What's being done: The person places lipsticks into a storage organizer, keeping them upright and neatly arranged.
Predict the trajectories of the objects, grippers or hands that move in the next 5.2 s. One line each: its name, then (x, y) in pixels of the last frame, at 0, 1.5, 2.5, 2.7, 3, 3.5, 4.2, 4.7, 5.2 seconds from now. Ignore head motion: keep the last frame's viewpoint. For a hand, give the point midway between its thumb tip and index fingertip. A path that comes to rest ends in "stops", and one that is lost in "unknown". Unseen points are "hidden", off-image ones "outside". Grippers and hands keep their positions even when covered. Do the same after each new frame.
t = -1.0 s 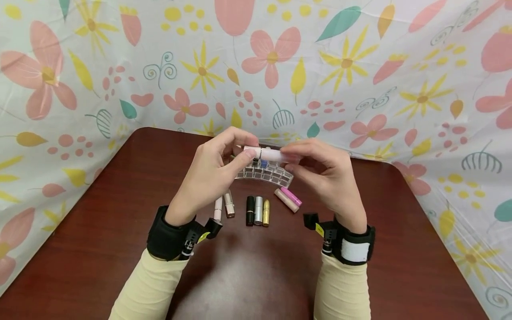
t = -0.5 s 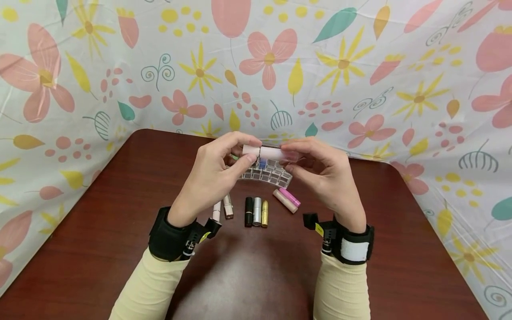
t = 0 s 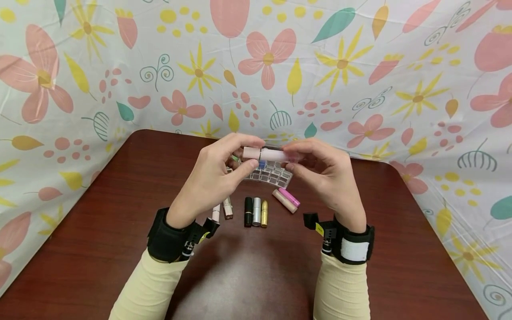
pale pink gradient lipstick: (268, 155) (269, 156) (264, 168) (265, 168) (262, 168) (261, 168) (259, 181) (274, 174) (279, 149)
left hand: (268, 155) (276, 161) (277, 163) (280, 164) (280, 164) (279, 164) (274, 176) (257, 183) (252, 185)
right hand: (294, 162) (285, 141) (275, 155) (276, 154) (274, 153) (273, 155) (266, 164) (282, 160) (289, 143)

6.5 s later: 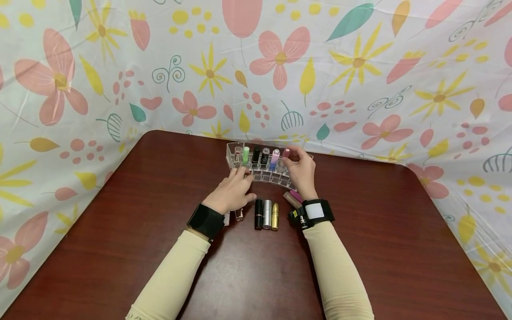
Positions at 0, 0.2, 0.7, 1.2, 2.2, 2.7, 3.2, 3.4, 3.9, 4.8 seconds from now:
beige gradient lipstick: (292, 200) (292, 200) (292, 200) (292, 200) (292, 200) hidden hidden hidden hidden (302, 174)
left hand: (263, 187) (263, 187) (263, 187) (263, 186) (282, 193) (317, 221) (315, 217) (311, 215) (306, 214) (309, 188)
right hand: (293, 153) (293, 153) (293, 153) (294, 154) (301, 181) (306, 194) (298, 203) (296, 203) (293, 206) (312, 177)

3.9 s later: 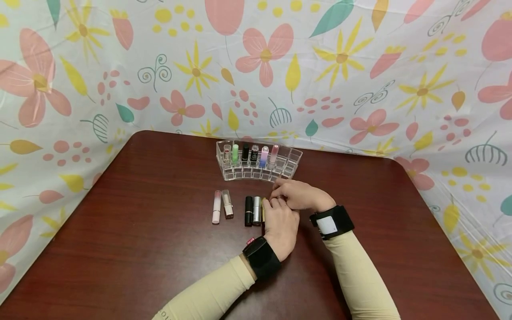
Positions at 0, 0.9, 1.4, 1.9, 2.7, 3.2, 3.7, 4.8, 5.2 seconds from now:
beige gradient lipstick: hidden (288, 170) (289, 174) (298, 192) (296, 184) (294, 177) (292, 176) stops
left hand: (295, 210) (293, 183) (287, 177) (292, 197) (292, 185) (294, 181) (292, 178) (295, 179) (291, 177)
right hand: (282, 202) (297, 172) (306, 183) (324, 191) (321, 186) (318, 180) (307, 181) (304, 182) (301, 179)

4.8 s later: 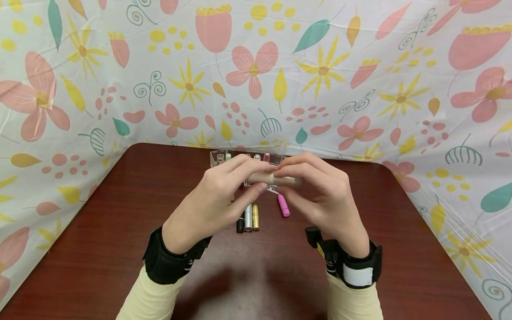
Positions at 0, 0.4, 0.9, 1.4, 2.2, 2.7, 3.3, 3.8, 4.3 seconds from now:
beige gradient lipstick: (274, 179) (272, 178) (265, 162) (261, 174) (273, 161) (272, 161) (272, 166) stops
left hand: (278, 180) (275, 178) (272, 169) (266, 180) (256, 188) (254, 189) (254, 189) (255, 189) (258, 190)
right hand: (285, 182) (284, 179) (275, 159) (265, 169) (284, 154) (282, 157) (280, 161) (283, 160) (297, 163)

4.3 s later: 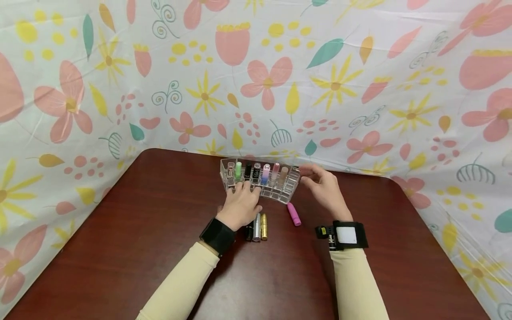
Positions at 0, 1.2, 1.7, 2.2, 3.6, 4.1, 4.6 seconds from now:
hot pink lipstick: (294, 214) (294, 214) (291, 212) hidden (288, 184) (292, 186) (293, 188)
left hand: (268, 198) (313, 219) (307, 218) (305, 226) (274, 181) (280, 182) (285, 181)
right hand: (307, 173) (296, 207) (294, 213) (297, 218) unknown

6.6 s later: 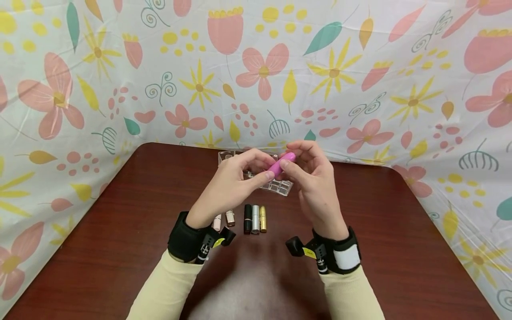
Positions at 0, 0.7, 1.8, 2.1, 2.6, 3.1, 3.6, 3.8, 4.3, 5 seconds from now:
black lipstick with gold band: (247, 219) (247, 219) (247, 219) (247, 219) (247, 218) (246, 217) (246, 216) (244, 207) (249, 182) (245, 164)
left hand: (284, 171) (272, 176) (269, 196) (268, 200) (260, 215) (253, 221) (253, 221) (251, 211) (252, 186) (265, 167)
right hand: (292, 155) (289, 161) (298, 167) (299, 164) (262, 202) (256, 207) (253, 206) (258, 200) (267, 183) (278, 169)

